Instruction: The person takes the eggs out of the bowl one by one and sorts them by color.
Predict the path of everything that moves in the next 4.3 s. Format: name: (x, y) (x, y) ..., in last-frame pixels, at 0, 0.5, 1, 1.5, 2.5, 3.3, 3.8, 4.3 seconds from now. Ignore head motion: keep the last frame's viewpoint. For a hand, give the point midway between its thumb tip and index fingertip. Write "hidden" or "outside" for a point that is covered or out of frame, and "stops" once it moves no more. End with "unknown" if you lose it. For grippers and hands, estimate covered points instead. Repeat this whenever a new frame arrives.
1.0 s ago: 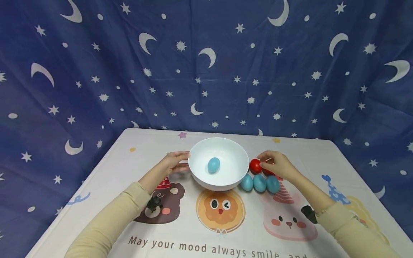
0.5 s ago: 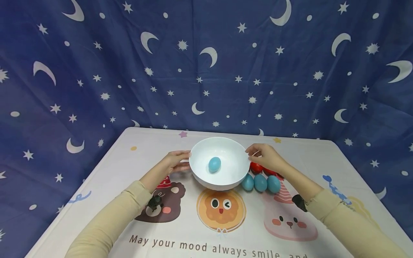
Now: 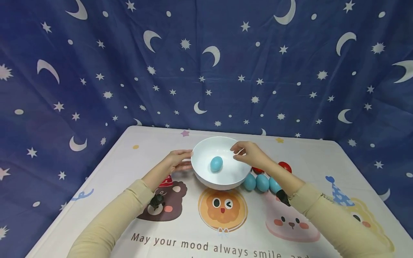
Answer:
light blue egg: (216, 164) (216, 164) (216, 164) (217, 164) (218, 162) (224, 159) (236, 165) (256, 171)
right hand: (232, 155) (220, 154) (213, 157) (213, 160) (214, 159) (221, 157) (232, 163) (253, 169)

